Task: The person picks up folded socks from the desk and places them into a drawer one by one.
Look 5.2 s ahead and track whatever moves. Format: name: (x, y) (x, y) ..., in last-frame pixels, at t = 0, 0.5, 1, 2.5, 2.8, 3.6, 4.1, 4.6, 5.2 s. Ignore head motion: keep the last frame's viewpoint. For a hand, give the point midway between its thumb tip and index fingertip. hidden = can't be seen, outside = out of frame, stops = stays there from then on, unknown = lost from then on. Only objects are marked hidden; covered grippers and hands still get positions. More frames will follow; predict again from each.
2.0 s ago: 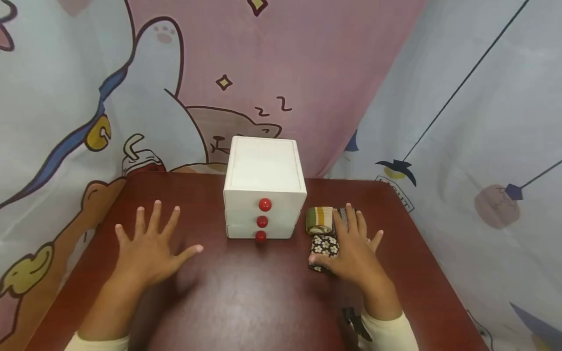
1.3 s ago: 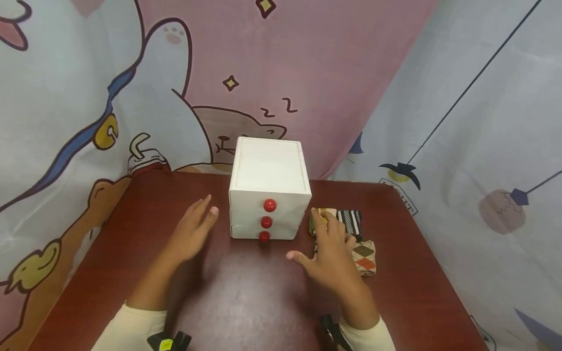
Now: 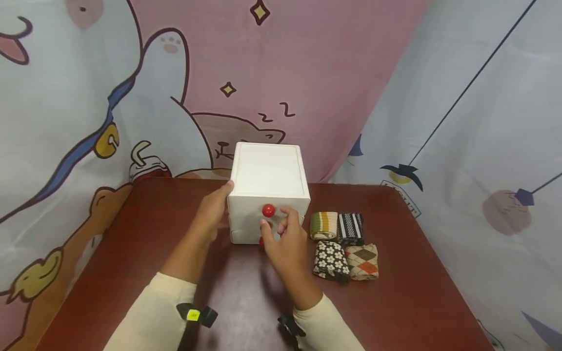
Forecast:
white drawer with red knob: (269, 208) (269, 208) (268, 208) (268, 232) (269, 239) (267, 247) stops
right hand: (278, 215) (273, 211) (273, 212) (272, 238) (272, 245) (270, 254) (296, 256) (347, 235) (340, 237)

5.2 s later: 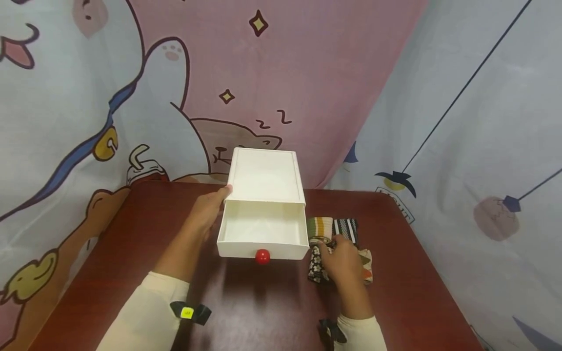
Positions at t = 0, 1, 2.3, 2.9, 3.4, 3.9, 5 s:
black floral folded socks: (319, 264) (316, 265) (311, 269) (312, 268) (317, 263) (322, 253) (292, 216)
right hand: (334, 241) (326, 250) (318, 259) (320, 259) (325, 251) (334, 237) (315, 196)

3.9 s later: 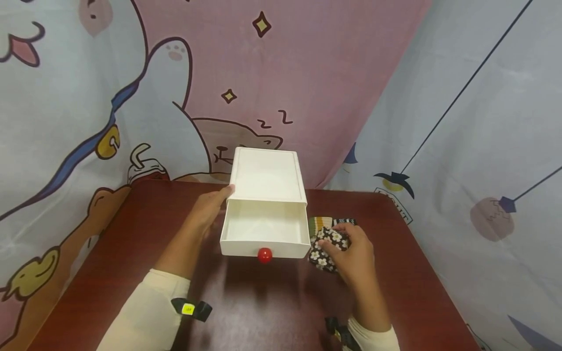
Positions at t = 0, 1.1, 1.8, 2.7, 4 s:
black floral folded socks: (328, 249) (310, 207) (257, 214) (243, 222) (241, 226)
right hand: (334, 236) (317, 195) (263, 200) (247, 212) (256, 227)

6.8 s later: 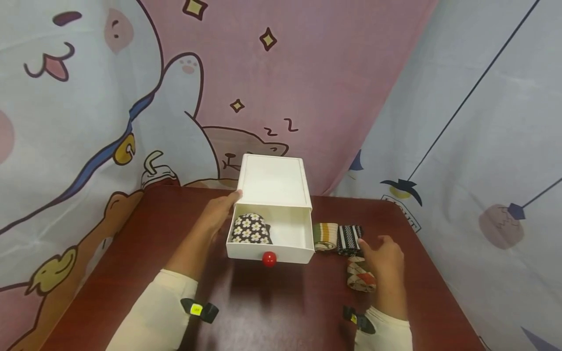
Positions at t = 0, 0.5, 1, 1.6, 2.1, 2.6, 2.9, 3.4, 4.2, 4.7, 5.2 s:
beige argyle folded socks: (361, 274) (361, 274) (360, 274) (358, 272) (359, 274) (367, 261) (372, 247) (355, 228) (315, 211) (293, 214) (285, 222)
right hand: (378, 239) (381, 261) (376, 269) (371, 265) (370, 266) (380, 250) (389, 237) (375, 219) (334, 199) (311, 197) (302, 209)

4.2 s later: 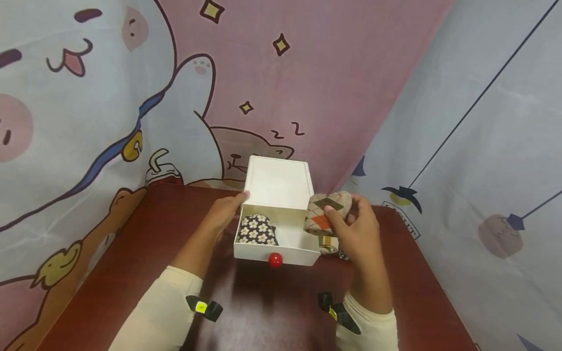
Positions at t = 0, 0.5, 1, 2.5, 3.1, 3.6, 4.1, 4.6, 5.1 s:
white drawer with red knob: (276, 254) (276, 254) (276, 254) (276, 254) (276, 254) (276, 254) (276, 255) (279, 243) (277, 227)
beige argyle folded socks: (327, 214) (304, 215) (295, 223) (288, 231) (290, 231) (301, 225) stops
right hand: (342, 203) (319, 200) (310, 212) (296, 233) (294, 223) (285, 247) (279, 261) (283, 248) (281, 231)

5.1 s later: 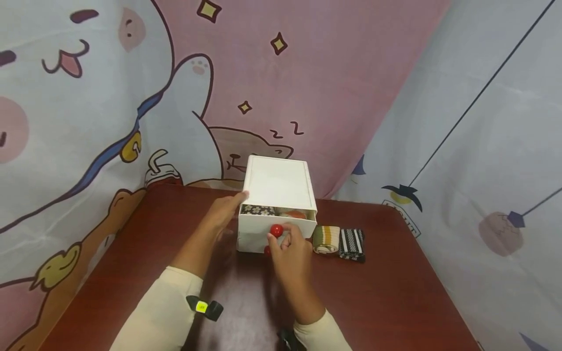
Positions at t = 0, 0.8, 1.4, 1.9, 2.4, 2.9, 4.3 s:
white drawer with red knob: (265, 240) (265, 240) (265, 240) (274, 233) (274, 234) (274, 240) (276, 271)
right hand: (280, 231) (281, 219) (280, 232) (277, 237) (277, 237) (277, 244) (278, 278)

